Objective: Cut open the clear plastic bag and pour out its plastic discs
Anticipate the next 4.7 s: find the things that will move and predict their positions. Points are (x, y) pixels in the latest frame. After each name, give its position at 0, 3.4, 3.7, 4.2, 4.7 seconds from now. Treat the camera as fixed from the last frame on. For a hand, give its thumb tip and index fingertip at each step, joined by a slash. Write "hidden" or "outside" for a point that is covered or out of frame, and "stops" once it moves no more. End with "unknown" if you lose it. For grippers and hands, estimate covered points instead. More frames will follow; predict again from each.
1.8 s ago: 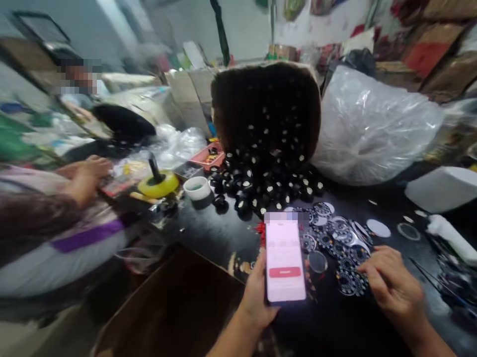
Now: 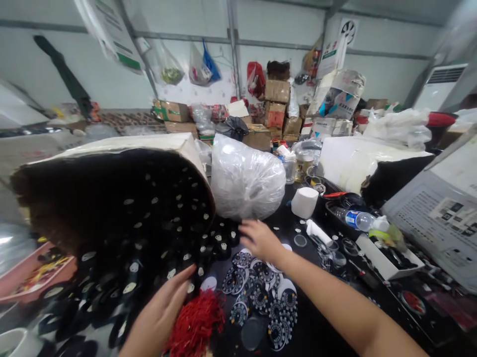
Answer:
orange-handled scissors: (332, 195) (286, 201) (279, 203) (268, 209) (268, 209)
right hand: (241, 242)/(237, 232) (291, 205)/(289, 197) (282, 207)/(283, 201) (270, 211)/(272, 205) (272, 210)/(272, 206)

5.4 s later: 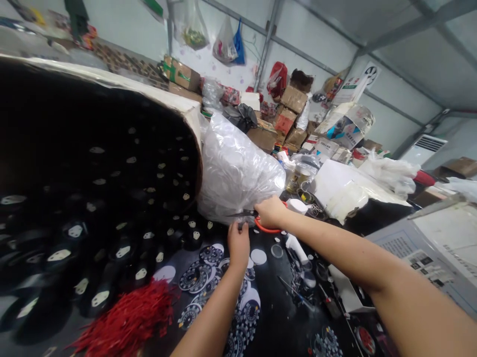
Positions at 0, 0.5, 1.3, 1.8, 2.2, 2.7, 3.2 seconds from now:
orange-handled scissors: (256, 217) (271, 217) (283, 212) (283, 216) (271, 214) (273, 213) (261, 212)
left hand: (245, 220)/(244, 220) (239, 218)/(239, 218) (241, 206)/(244, 208) (241, 207)/(239, 207) (241, 211)/(242, 213) (240, 212)/(242, 214) (239, 214)/(240, 215)
right hand: (259, 218)/(260, 214) (273, 221)/(273, 215) (289, 223)/(279, 216) (287, 225)/(279, 218) (278, 224)/(271, 219) (278, 220)/(272, 216) (266, 219)/(261, 214)

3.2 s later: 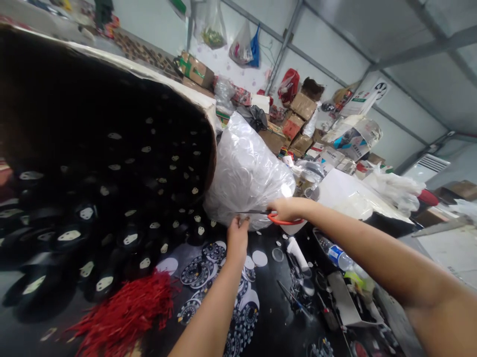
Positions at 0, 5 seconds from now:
orange-handled scissors: (269, 213) (337, 219)
right hand: (274, 220)/(269, 215) (334, 221)/(338, 219)

